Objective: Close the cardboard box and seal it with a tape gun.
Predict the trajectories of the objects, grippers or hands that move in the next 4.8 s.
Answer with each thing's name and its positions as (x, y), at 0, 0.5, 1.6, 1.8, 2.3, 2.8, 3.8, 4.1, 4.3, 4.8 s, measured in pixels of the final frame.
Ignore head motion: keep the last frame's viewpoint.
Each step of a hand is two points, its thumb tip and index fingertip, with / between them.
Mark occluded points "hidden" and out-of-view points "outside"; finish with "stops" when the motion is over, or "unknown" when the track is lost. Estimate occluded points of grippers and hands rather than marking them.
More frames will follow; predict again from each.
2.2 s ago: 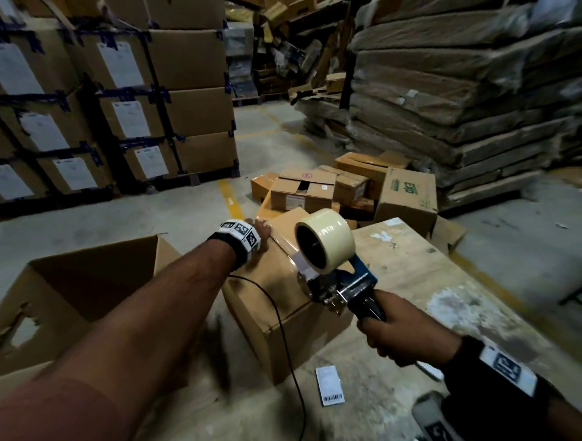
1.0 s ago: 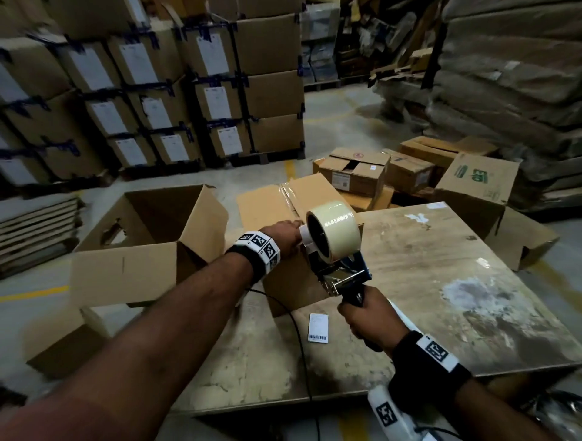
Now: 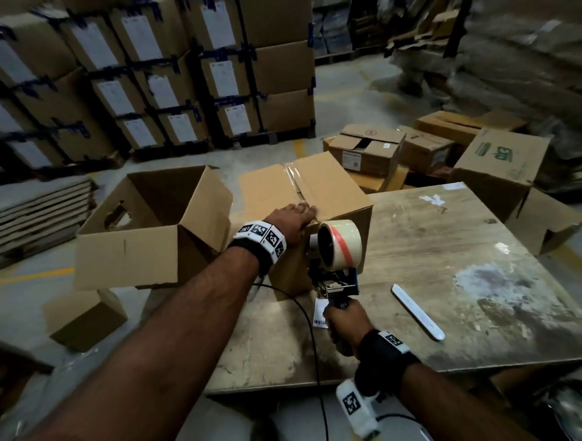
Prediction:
blue tape gun with tape roll: (336, 271) (372, 276) (491, 283) stops
left hand: (302, 230)/(314, 206) (303, 231)/(313, 206) (299, 230)/(303, 203) (292, 235)/(296, 205) (291, 237)/(300, 208) (292, 237)/(299, 208) (247, 188)/(256, 186) (246, 184)/(252, 186) stops
right hand: (328, 309)/(330, 317) (361, 319)/(368, 324) (422, 278)/(412, 259) (352, 255)/(325, 245) (339, 243)/(320, 242) (328, 238)/(310, 228) (285, 165)/(282, 164) (273, 170)/(281, 173) (262, 171)/(272, 171) (288, 181)/(282, 181)

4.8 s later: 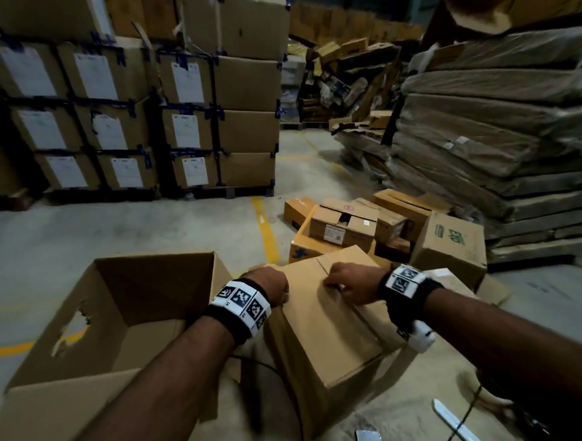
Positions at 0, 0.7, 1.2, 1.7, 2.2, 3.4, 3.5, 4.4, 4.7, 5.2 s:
small taped cardboard box: (341, 332) (341, 332) (341, 332) (341, 332) (341, 332) (341, 309) stops
blue tape gun with tape roll: (509, 405) (509, 405) (509, 405) (509, 405) (509, 405) (509, 405) (509, 405) (519, 394) (495, 342) (430, 252)
left hand: (285, 296)/(282, 294) (300, 303)/(289, 297) (298, 306)/(286, 300) (296, 306)/(285, 304) (295, 299)/(279, 270) (344, 325)/(305, 306) (347, 326)/(309, 311) (403, 303)/(397, 291) (404, 310)/(400, 286) (398, 271)/(392, 274)
right hand: (341, 291)/(325, 286) (405, 373)/(373, 361) (386, 362)/(379, 335) (383, 397)/(386, 335) (382, 341)/(391, 332) (412, 315)/(401, 280) (411, 314)/(400, 280) (544, 439)/(546, 437) (527, 395)/(528, 377) (451, 295)/(448, 293)

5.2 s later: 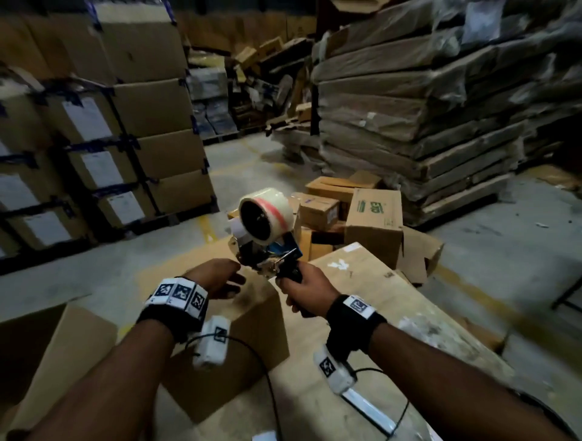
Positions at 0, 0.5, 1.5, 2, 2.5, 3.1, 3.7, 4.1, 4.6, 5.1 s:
blue tape gun with tape roll: (271, 241) (222, 223) (251, 194) (258, 224) (246, 220) (247, 221) (241, 225) (235, 231) (263, 274) (259, 294)
left hand: (242, 269)/(244, 272) (233, 237)/(240, 240) (234, 220)/(230, 228) (229, 227)/(228, 230) (229, 231)/(228, 233) (226, 232)/(226, 235) (218, 231)/(226, 235) (219, 238)/(221, 242) (241, 263)/(248, 249) (256, 308)/(258, 287)
right hand: (280, 280)/(281, 279) (265, 262)/(269, 262) (284, 252)/(284, 249) (285, 283)/(285, 280) (272, 282)/(271, 278) (270, 284)/(269, 278) (271, 287)/(273, 283) (268, 286)/(271, 284) (300, 326)/(302, 324) (295, 332)/(298, 329)

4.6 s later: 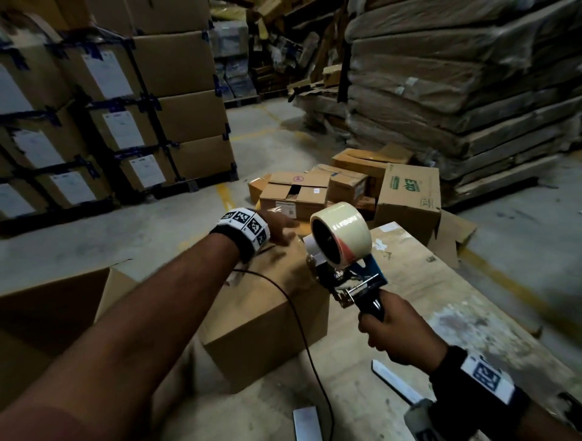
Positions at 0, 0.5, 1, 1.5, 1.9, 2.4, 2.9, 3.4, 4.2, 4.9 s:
blue tape gun with tape roll: (347, 264) (349, 276) (367, 312) (368, 317) (373, 331) (354, 318) (367, 330) (451, 307) (484, 304) (484, 304)
left hand: (289, 241)/(294, 225) (310, 291)/(309, 269) (307, 293)/(306, 267) (312, 293)/(317, 261) (312, 294)/(318, 259) (312, 292)/(316, 259) (309, 291)/(317, 258) (313, 286)/(313, 255) (304, 296)/(288, 258) (303, 298)/(289, 258)
right hand: (365, 316)/(366, 314) (362, 323)/(362, 320) (383, 364)/(378, 357) (377, 362)/(380, 366) (388, 380)/(386, 377) (357, 364)/(356, 365) (360, 370)/(366, 376) (458, 359)/(446, 341) (358, 300)/(334, 301) (351, 297)/(333, 306)

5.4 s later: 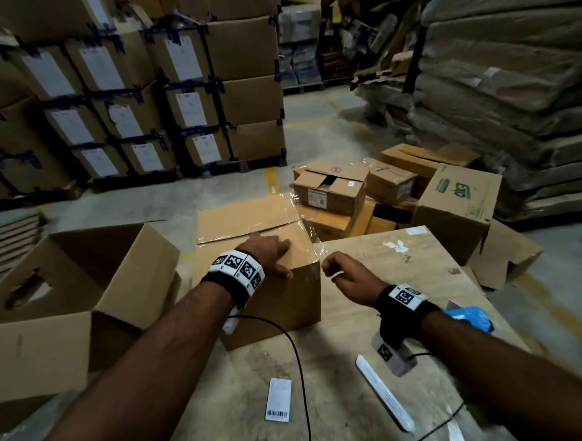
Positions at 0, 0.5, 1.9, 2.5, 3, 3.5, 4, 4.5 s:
right hand: (340, 280)/(325, 272) (341, 253)/(323, 240) (298, 208)/(294, 209) (283, 189)/(275, 187) (280, 199)/(292, 201) (293, 233)/(289, 218) (309, 277)/(303, 238) (297, 211)/(295, 222)

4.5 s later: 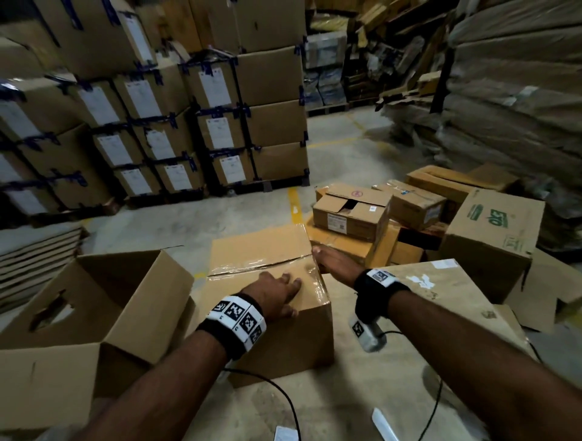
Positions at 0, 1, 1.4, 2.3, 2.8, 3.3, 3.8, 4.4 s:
small taped cardboard box: (268, 300) (273, 297) (276, 290) (248, 294) (269, 306) (268, 306) (280, 308) (281, 315)
left hand: (295, 312)/(299, 279) (266, 297)/(266, 274) (243, 285)/(244, 262) (218, 292)/(196, 273) (245, 339)/(247, 307) (221, 329)/(237, 262) (249, 335)/(244, 284) (327, 323)/(321, 293)
right hand: (308, 247)/(307, 256) (295, 309)/(299, 269) (322, 276)/(315, 255) (263, 314)/(285, 277) (307, 291)/(314, 276) (269, 359)/(295, 292) (327, 297)/(325, 271) (409, 351)/(410, 304)

